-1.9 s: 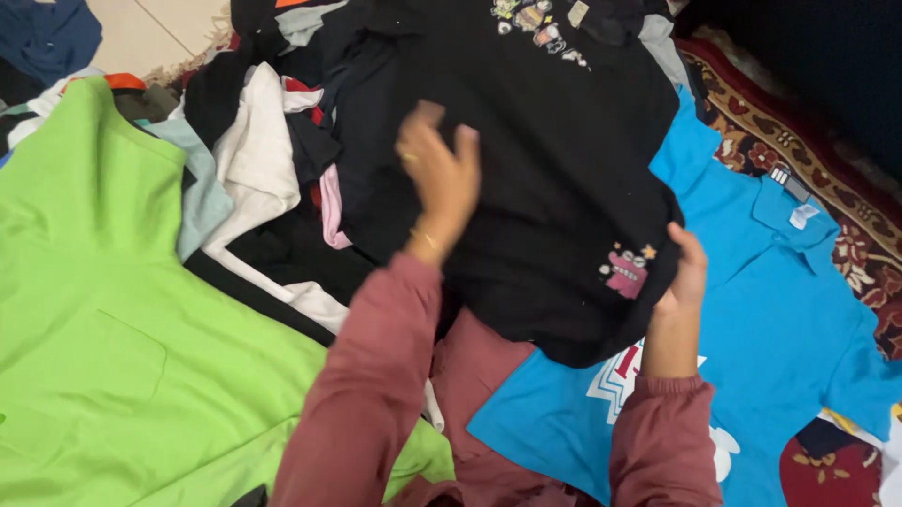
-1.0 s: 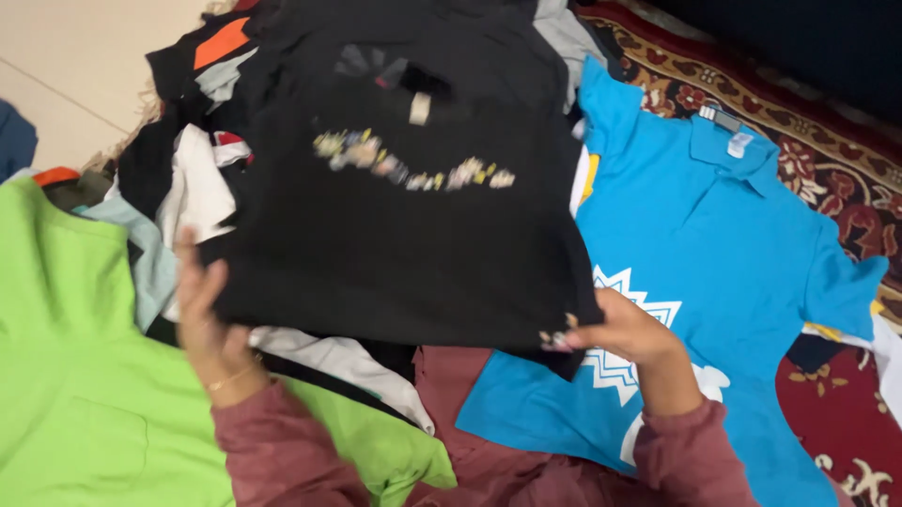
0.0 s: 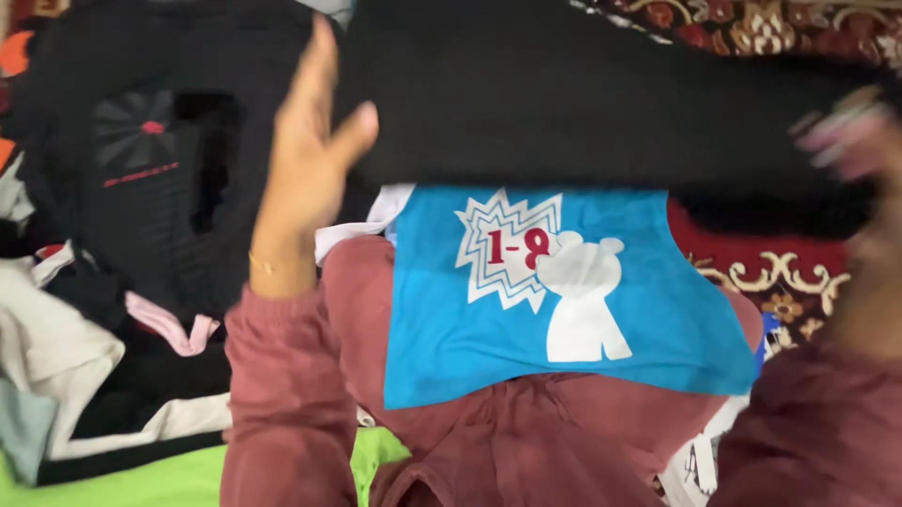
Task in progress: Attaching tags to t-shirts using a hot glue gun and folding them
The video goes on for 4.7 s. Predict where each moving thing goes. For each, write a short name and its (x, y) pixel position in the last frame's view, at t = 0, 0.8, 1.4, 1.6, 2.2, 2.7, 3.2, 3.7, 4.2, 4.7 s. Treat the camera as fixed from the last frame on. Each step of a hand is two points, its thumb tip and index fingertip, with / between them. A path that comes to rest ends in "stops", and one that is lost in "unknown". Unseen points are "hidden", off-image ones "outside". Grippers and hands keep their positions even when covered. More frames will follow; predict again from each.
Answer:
black t-shirt with cartoon print: (578, 113) (542, 202) (536, 249) (538, 251) (532, 274) (532, 277) stops
left hand: (377, 128)/(338, 46) (397, 305)/(411, 295) (398, 384)/(399, 322) (384, 375)/(394, 327) (367, 343)/(353, 321) (499, 265)/(491, 232) (454, 261)/(433, 236) (478, 332)/(462, 294) (558, 326)/(561, 305) (668, 486)/(664, 473)
right hand: (815, 156)/(797, 156) (717, 332)/(722, 294) (693, 377)/(726, 351) (717, 364)/(733, 336) (754, 371)/(773, 362) (546, 272)/(553, 245) (591, 289)/(612, 263) (566, 352)/(580, 318) (752, 426)/(749, 428) (701, 490)/(751, 451)

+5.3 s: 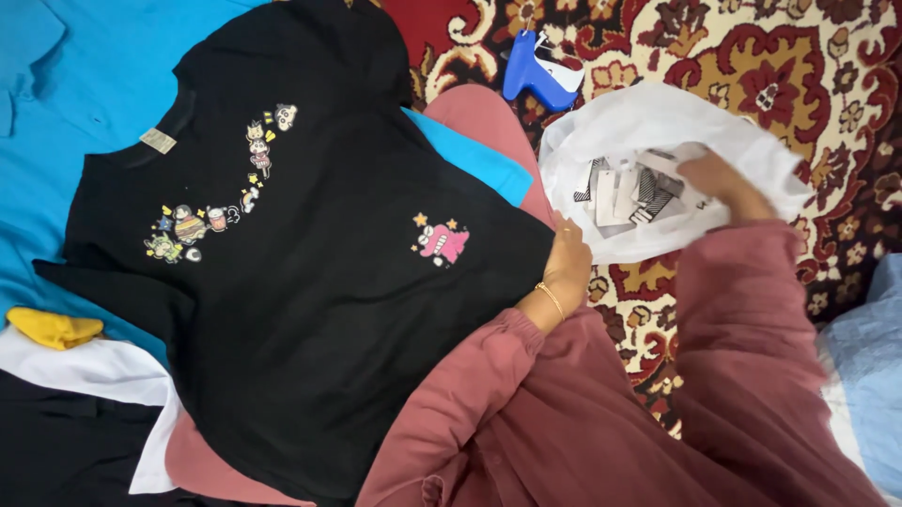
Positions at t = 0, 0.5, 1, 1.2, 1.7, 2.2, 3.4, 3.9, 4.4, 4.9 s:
left hand: (580, 253)/(570, 243) (585, 250)/(586, 228) (588, 253)/(582, 243) (588, 251)/(580, 243) (586, 248)/(576, 234) (590, 248)/(579, 236) (591, 243)/(580, 235) (591, 244)/(581, 235) (592, 240)/(582, 233) (593, 236)/(587, 227)
right hand: (678, 170)/(680, 159) (670, 172)/(695, 162) (650, 181)/(675, 150) (685, 157)/(702, 153) (651, 204)/(670, 193) (624, 150)/(635, 140) (663, 202)/(657, 169) (673, 166)/(673, 162) (650, 161)/(676, 155) (661, 175)/(668, 159)

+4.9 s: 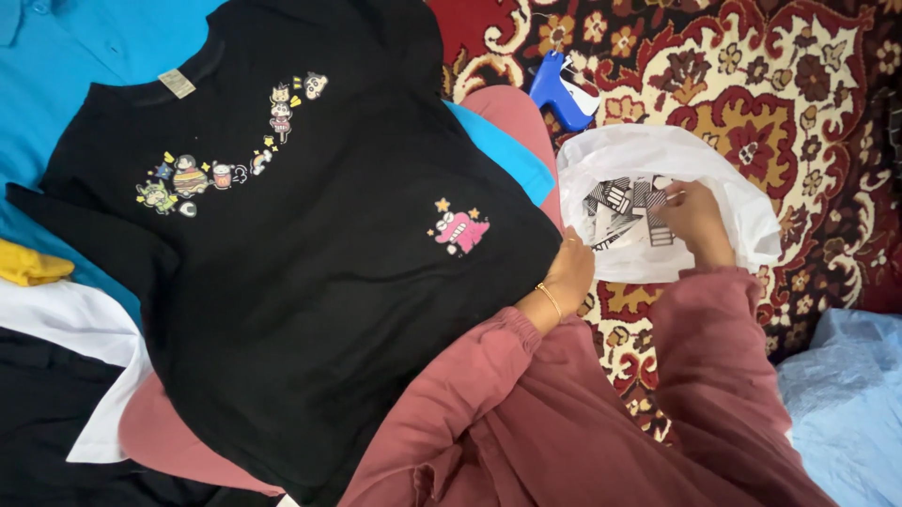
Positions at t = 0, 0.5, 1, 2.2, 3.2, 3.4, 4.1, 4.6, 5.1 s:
blue and white tagging gun: (561, 93) (561, 93) (561, 93) (725, 30) (416, 243) (428, 216) (427, 304) (400, 300) (423, 264)
black and white striped tag: (658, 215) (618, 219) (433, 205) (375, 198) (322, 252) (361, 258) (306, 270) (304, 284) (369, 286)
left hand: (587, 261)/(582, 252) (609, 238)/(603, 240) (416, 184)/(423, 183) (361, 180)/(354, 163) (288, 279)/(284, 287) (358, 292)/(308, 269) (314, 282)/(299, 266) (308, 296)/(297, 282) (351, 306)/(349, 289)
right hand: (656, 212)/(663, 199) (637, 219)/(650, 209) (520, 221)/(525, 213) (684, 82)/(682, 19) (444, 280)/(379, 242) (417, 246)/(401, 229) (448, 343)/(394, 326) (414, 341)/(368, 319) (427, 271)/(388, 262)

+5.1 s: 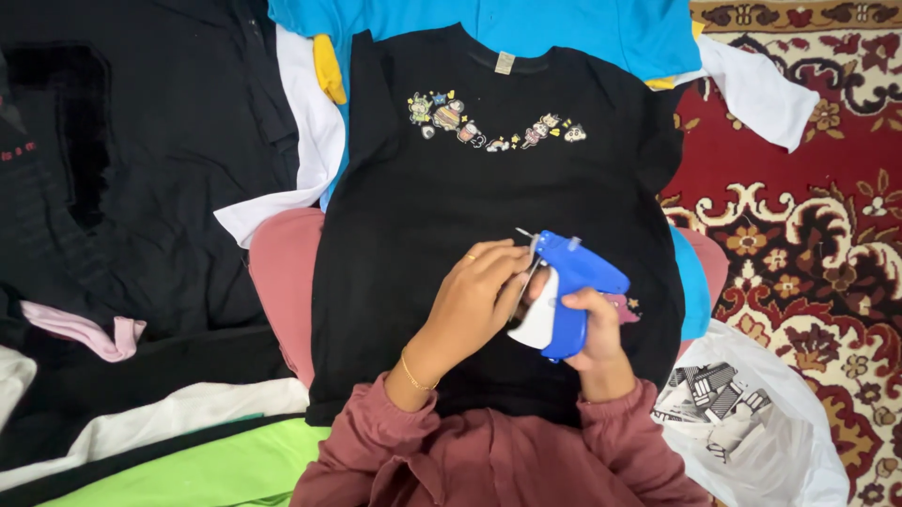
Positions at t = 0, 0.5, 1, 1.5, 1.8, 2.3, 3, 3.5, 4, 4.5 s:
black t-shirt with cartoon print: (496, 225) (496, 225) (495, 231) (500, 232) (502, 234) (505, 231) (502, 230) (510, 234) (519, 249) (519, 249)
blue and white tagging gun: (564, 292) (709, 274) (695, 295) (683, 291) (682, 290) (708, 291) (708, 291) (787, 313) (839, 358) (658, 206)
black and white striped tag: (527, 275) (684, 248) (668, 265) (654, 267) (650, 265) (676, 261) (674, 262) (743, 276) (817, 308) (720, 255)
left hand: (526, 272)/(532, 262) (374, 233)/(360, 216) (332, 239)/(327, 242) (349, 247)/(328, 238) (344, 247)/(329, 254) (335, 241)/(331, 247) (334, 251)/(324, 263) (320, 266)/(312, 276) (321, 267)/(301, 245) (493, 152)/(493, 151)
right hand: (564, 298)/(533, 274) (670, 271)/(675, 271) (679, 305)/(670, 286) (666, 309)/(660, 289) (665, 305)/(659, 280) (690, 304)/(682, 285) (691, 306)/(682, 290) (771, 324)/(764, 308) (809, 411)/(832, 353) (668, 205)/(643, 187)

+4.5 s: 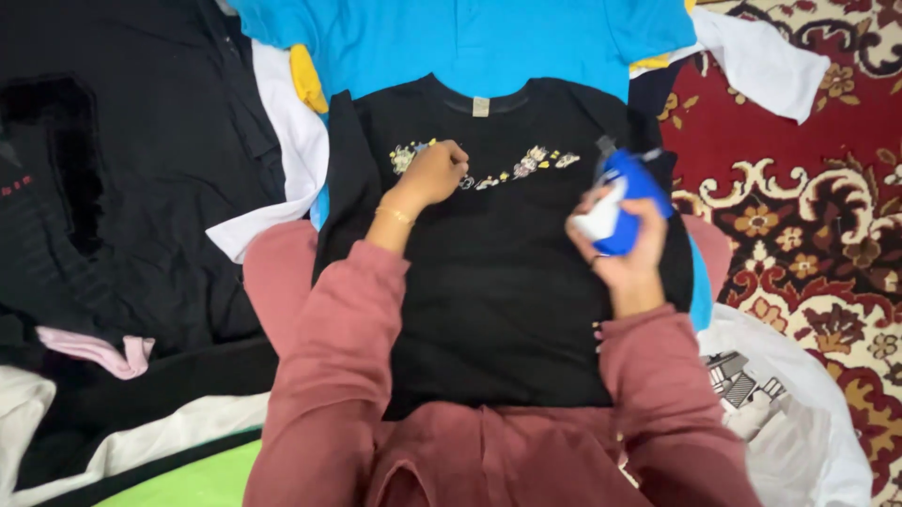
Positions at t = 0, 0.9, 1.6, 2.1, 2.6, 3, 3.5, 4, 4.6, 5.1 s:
black t-shirt with cartoon print: (496, 253) (482, 250) (473, 256) (480, 267) (480, 268) (480, 265) (479, 268) stops
blue and white tagging gun: (622, 204) (569, 206) (554, 209) (525, 209) (517, 226) (517, 225) (513, 228) stops
black and white striped tag: (692, 248) (540, 180) (526, 186) (488, 198) (480, 212) (478, 211) (475, 215) (473, 218) stops
left hand: (462, 165)/(462, 164) (453, 99)/(462, 123) (459, 141)/(457, 137) (464, 191)/(460, 177) (463, 193)/(459, 179) (466, 193)/(461, 180) (466, 201)/(463, 187) (465, 206)/(462, 190) (454, 196)/(463, 188) (462, 201)/(463, 194)
right hand: (630, 203)/(606, 186) (562, 207)/(543, 196) (550, 208)/(534, 198) (525, 213)/(499, 206) (513, 230)/(492, 226) (508, 231)/(492, 222) (503, 228)/(493, 227) (502, 230)/(489, 227) (509, 226)/(487, 228) (509, 233)/(485, 236)

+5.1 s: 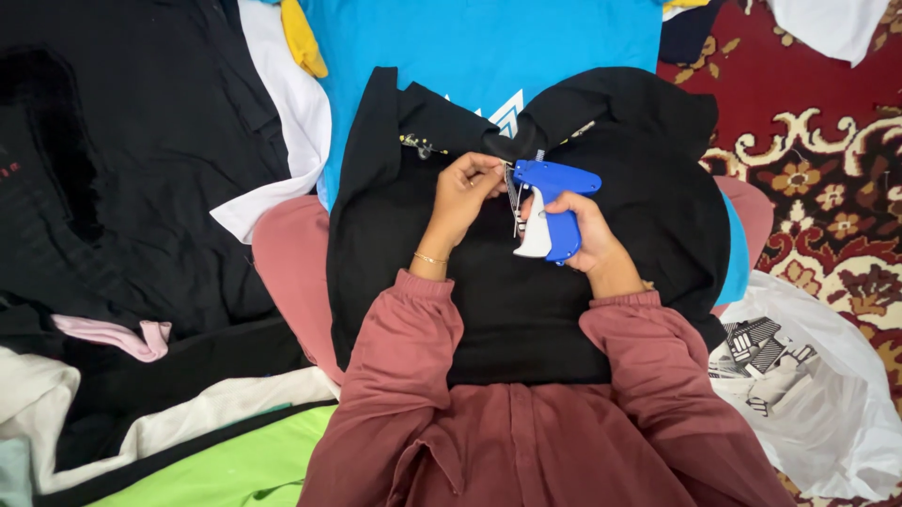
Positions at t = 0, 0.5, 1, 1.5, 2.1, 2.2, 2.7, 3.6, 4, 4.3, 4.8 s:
black t-shirt with cartoon print: (519, 246) (518, 244) (518, 243) (517, 241) (500, 248) (502, 248) (501, 250) (533, 248) (547, 210) (529, 200) (518, 160)
blue and white tagging gun: (554, 206) (554, 203) (551, 204) (541, 203) (529, 210) (530, 212) (572, 219) (803, 204) (809, 150) stops
black and white striped tag: (514, 197) (513, 197) (506, 198) (509, 192) (522, 186) (523, 188) (513, 175) (503, 166) stops
left hand: (499, 171)/(500, 163) (500, 166)/(505, 162) (505, 169)/(507, 162) (513, 172)/(508, 157) (505, 169)/(504, 158) (503, 169)/(503, 160) (480, 161)/(483, 159) (449, 121)/(448, 116) (431, 98)/(448, 57) (402, 75)/(393, 56) (344, 41)/(323, 24)
right hand: (551, 205)/(525, 208) (548, 205)/(523, 203) (545, 209)/(526, 212) (531, 208)/(510, 203) (524, 213)/(509, 211) (522, 214)/(508, 212) (564, 210)/(558, 206) (786, 209)/(852, 195) (667, 80)/(676, 27) (634, 86)/(635, 46) (678, 47)/(694, 36)

